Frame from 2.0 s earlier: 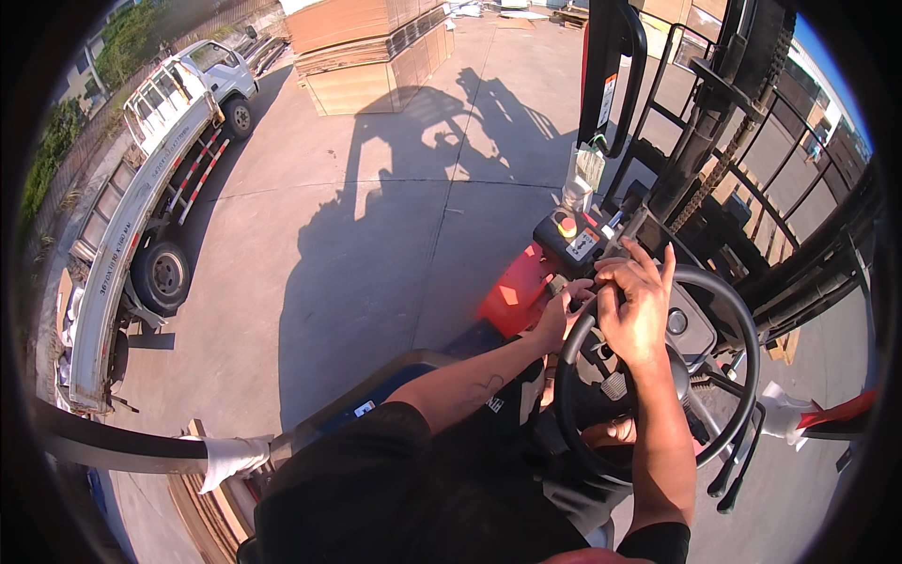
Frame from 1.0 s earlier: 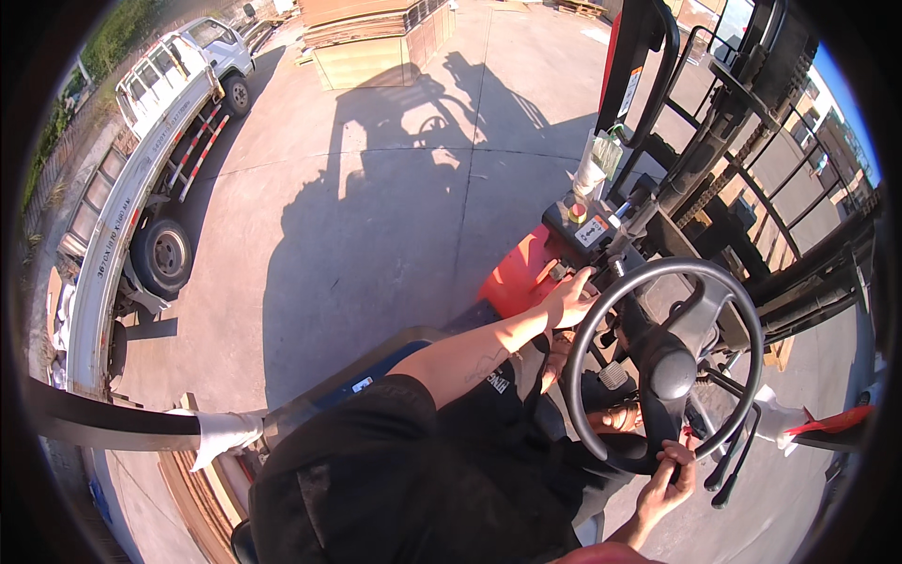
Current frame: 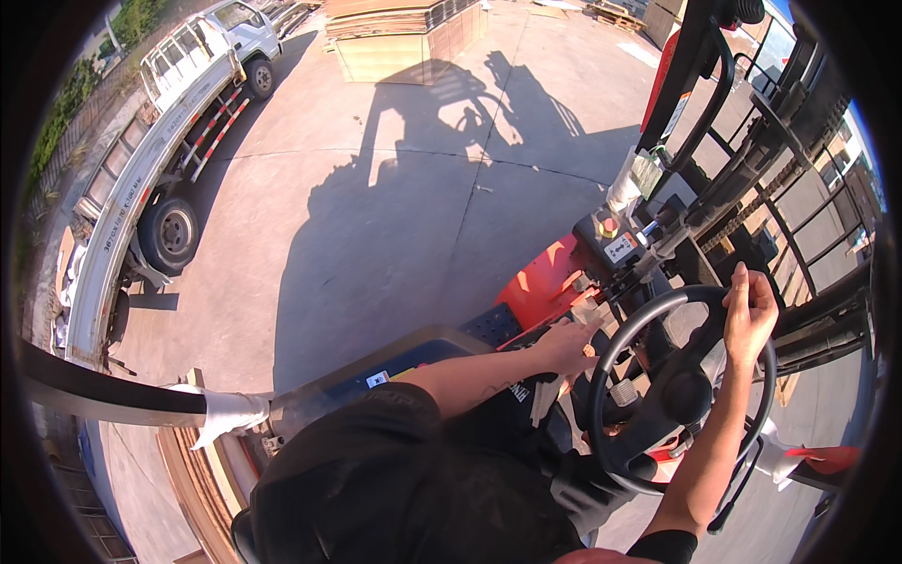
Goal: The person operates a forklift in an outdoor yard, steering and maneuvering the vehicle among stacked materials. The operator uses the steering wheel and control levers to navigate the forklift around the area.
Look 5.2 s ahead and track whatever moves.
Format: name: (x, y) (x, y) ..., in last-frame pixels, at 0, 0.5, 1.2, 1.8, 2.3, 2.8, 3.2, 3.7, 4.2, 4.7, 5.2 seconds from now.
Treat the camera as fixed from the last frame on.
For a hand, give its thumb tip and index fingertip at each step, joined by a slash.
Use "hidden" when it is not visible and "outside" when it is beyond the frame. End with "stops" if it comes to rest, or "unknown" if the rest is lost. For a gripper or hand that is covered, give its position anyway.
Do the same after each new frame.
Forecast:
black steering wheel: (682, 391) (722, 355) (740, 297) (745, 275) (758, 260) (769, 254) (773, 243) (776, 218) (777, 208) (779, 195) (782, 181)
red and black forklift: (651, 313) (693, 284) (708, 242) (713, 228) (727, 217) (736, 215) (741, 205) (749, 187) (753, 179) (757, 169) (763, 157)
left hand: (593, 358)/(600, 320) (629, 340)/(634, 303) (658, 294)/(652, 273) (680, 272)/(665, 256) (700, 258)/(684, 243) (720, 246)/(705, 230) (730, 234)/(714, 220) (734, 220)/(718, 209) (739, 206)/(724, 198) (741, 195)/(731, 188) (743, 183)/(737, 179)
right hand: (741, 265)/(731, 284) (800, 266)/(790, 278) (799, 231)/(792, 242) (796, 222)/(791, 226) (801, 212)/(797, 216) (807, 211)/(803, 211) (807, 202)/(804, 203) (806, 183)/(803, 190) (809, 185)/(806, 192) (812, 204)/(808, 211) (811, 194)/(808, 198)

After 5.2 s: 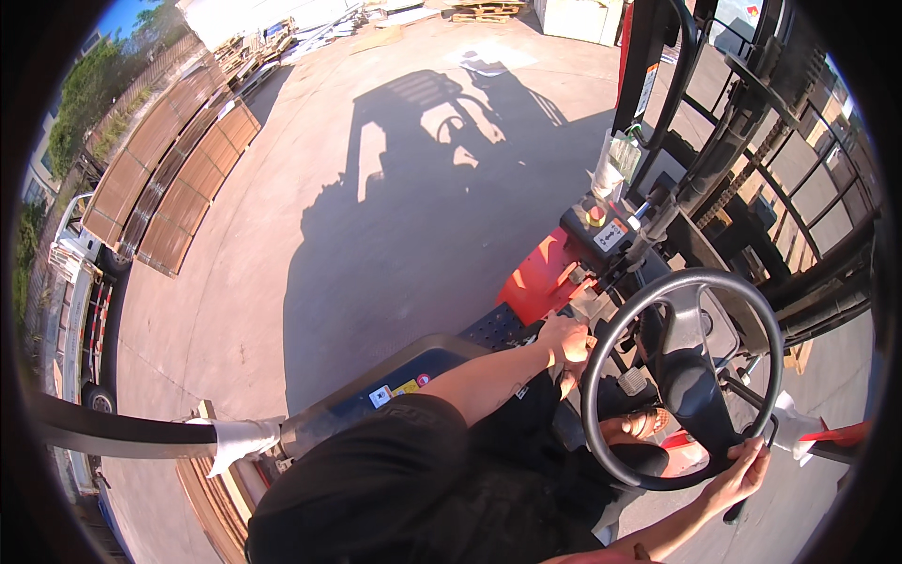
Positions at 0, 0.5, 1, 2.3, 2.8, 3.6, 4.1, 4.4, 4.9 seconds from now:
black steering wheel: (684, 381) (729, 299) (808, 308) hidden hidden hidden hidden hidden hidden
red and black forklift: (645, 302) (689, 235) (786, 264) hidden hidden hidden hidden hidden hidden
left hand: (585, 352)/(581, 335) (631, 294)/(627, 278) (749, 306)/(739, 289) outside outside/(707, 550) (781, 465)/(773, 440) (806, 417)/(800, 395) (821, 394)/(814, 374) (833, 352)/(828, 338)
right hand: (759, 442)/(745, 443) (803, 342)/(790, 349) (855, 308)/(848, 314) unknown

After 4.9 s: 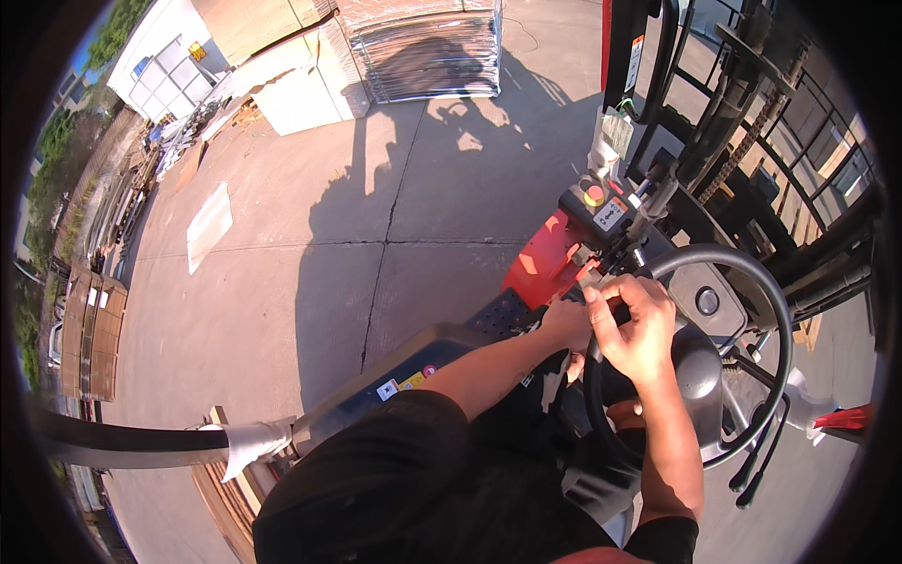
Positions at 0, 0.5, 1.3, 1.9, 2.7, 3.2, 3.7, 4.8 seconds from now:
black steering wheel: (689, 361) (649, 292) (497, 304) (461, 301) (393, 349) (617, 298) (831, 328) hidden
red and black forklift: (648, 282) (610, 236) (465, 242) (438, 246) (379, 291) (582, 245) (825, 292) hidden
left hand: (594, 330)/(593, 311) (581, 301)/(575, 281) (473, 303)/(465, 281) (435, 296)/(434, 276) (386, 333)/(388, 313) (561, 300)/(547, 279) (768, 329)/(759, 317) unknown
right hand: (593, 292)/(607, 306) (556, 280)/(569, 289) (508, 385)/(504, 395) (492, 356)/(491, 361) (393, 416)/(396, 419) (693, 332)/(684, 339) (865, 307)/(859, 316) unknown

